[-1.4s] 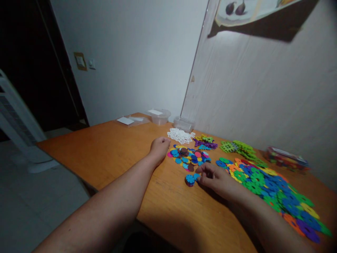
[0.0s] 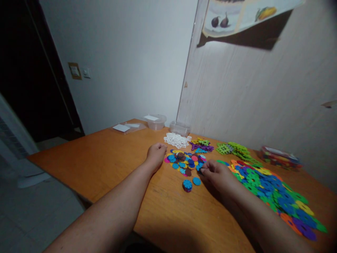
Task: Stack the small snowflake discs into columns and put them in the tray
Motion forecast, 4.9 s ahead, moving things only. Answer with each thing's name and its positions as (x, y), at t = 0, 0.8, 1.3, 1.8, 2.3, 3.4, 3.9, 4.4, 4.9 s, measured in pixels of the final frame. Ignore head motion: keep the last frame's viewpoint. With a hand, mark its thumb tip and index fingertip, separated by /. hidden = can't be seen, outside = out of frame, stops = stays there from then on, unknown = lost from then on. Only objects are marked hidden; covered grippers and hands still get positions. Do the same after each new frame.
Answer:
dark brown snowflake disc: (202, 168) (197, 180) (197, 180) hidden hidden hidden hidden hidden hidden
light blue snowflake disc: hidden (199, 167) (201, 166) (198, 179) (198, 179) hidden hidden hidden hidden
light blue snowflake disc: hidden hidden hidden hidden hidden (202, 165) (203, 166) (200, 177) (199, 180)
right hand: (202, 169)/(204, 173) (198, 169)/(204, 172) (202, 166)/(203, 173) (200, 172)/(209, 179) (199, 173)/(201, 177) (203, 171)/(205, 173) (204, 167)/(205, 169) (202, 174)/(208, 180) (199, 185)/(198, 182)

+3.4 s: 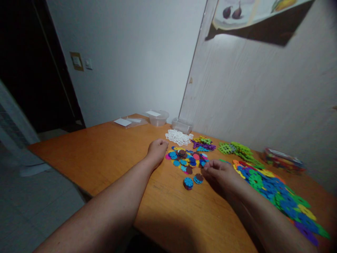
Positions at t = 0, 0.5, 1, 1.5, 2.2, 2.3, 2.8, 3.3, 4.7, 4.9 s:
light blue snowflake disc: (203, 164) (204, 164) (201, 176) (200, 178) (197, 177) stops
light blue snowflake disc: hidden hidden hidden hidden hidden hidden (174, 157) (171, 155) (167, 170) (166, 170)
left hand: (169, 144)/(168, 148) (169, 144)/(168, 148) (169, 144)/(168, 148) (168, 143)/(168, 147) (168, 144)/(168, 147) (168, 144)/(169, 148) (174, 155)/(175, 155) (171, 158)/(172, 156) (168, 170)/(170, 166) (167, 159)/(169, 157)
right hand: (205, 169)/(206, 172) (205, 166)/(206, 168) (203, 173)/(209, 179) (199, 184)/(199, 181) (197, 177)/(199, 178) (202, 169)/(203, 175) (208, 166)/(208, 172) (207, 165)/(205, 169) (208, 162)/(206, 163) (209, 162)/(207, 162)

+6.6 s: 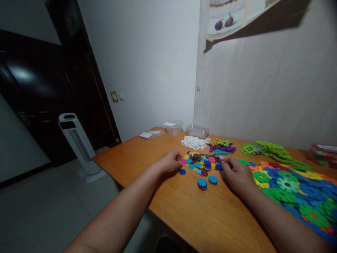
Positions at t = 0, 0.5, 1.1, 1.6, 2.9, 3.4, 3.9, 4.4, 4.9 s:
pink snowflake disc: (184, 162) (184, 162) (182, 172) (183, 173) hidden hidden hidden hidden hidden
light blue snowflake disc: hidden hidden (191, 166) (191, 166) (192, 167) (191, 163) (182, 170) hidden hidden
left hand: (182, 166)/(181, 164) (184, 164)/(181, 163) (182, 172)/(177, 171) (187, 168)/(187, 163) (191, 170)/(189, 168) (189, 161)/(187, 166) (179, 168)/(176, 171) (196, 167)/(198, 164) (192, 160)/(191, 162)

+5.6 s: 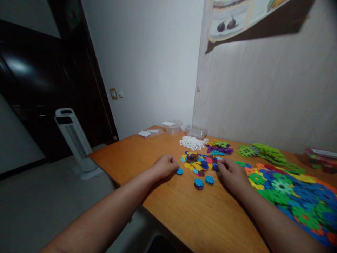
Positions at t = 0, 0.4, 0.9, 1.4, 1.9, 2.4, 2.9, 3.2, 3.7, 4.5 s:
yellow snowflake disc: (187, 165) (188, 165) (188, 164) (179, 171) stops
light blue snowflake disc: hidden hidden hidden (183, 160) (183, 159) (178, 161) (177, 164) (177, 164) (177, 164) hidden
brown snowflake disc: hidden hidden hidden hidden hidden hidden (192, 156) (192, 155) (180, 158) hidden
left hand: (178, 166)/(175, 168) (188, 167)/(184, 166) (187, 166)/(184, 165) (179, 169)/(176, 169) (183, 164)/(182, 160) (179, 163)/(177, 161) (181, 160)/(182, 157) (194, 160)/(194, 156) (180, 162)/(182, 162) (192, 159)/(191, 156)

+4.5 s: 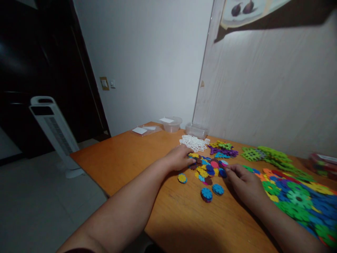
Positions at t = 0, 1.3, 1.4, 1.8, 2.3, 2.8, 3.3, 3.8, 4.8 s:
brown snowflake disc: hidden (193, 167) (193, 167) (193, 167) (193, 167) (186, 161) (178, 169) stops
left hand: (196, 163)/(195, 159) (192, 159)/(189, 162) (188, 158)/(187, 159) (180, 167)/(180, 166) unknown

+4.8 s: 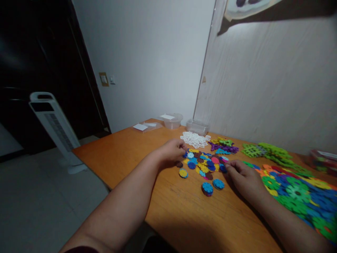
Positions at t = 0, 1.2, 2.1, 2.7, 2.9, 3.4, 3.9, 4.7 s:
dark blue snowflake disc: (185, 155) hidden (181, 161) (180, 162) stops
left hand: (184, 156)/(187, 155) (182, 166)/(179, 162) (180, 168)/(180, 162) (176, 170)/(180, 163) (175, 171)/(179, 166) (177, 174)/(180, 168) (176, 154)/(177, 152) (178, 156)/(176, 155)
right hand: (226, 166)/(225, 170) (226, 166)/(225, 169) (221, 168)/(219, 168) (197, 175)/(197, 176) (195, 176)/(195, 177) (195, 174)/(193, 175) (196, 168)/(197, 167) (183, 164)/(182, 162)

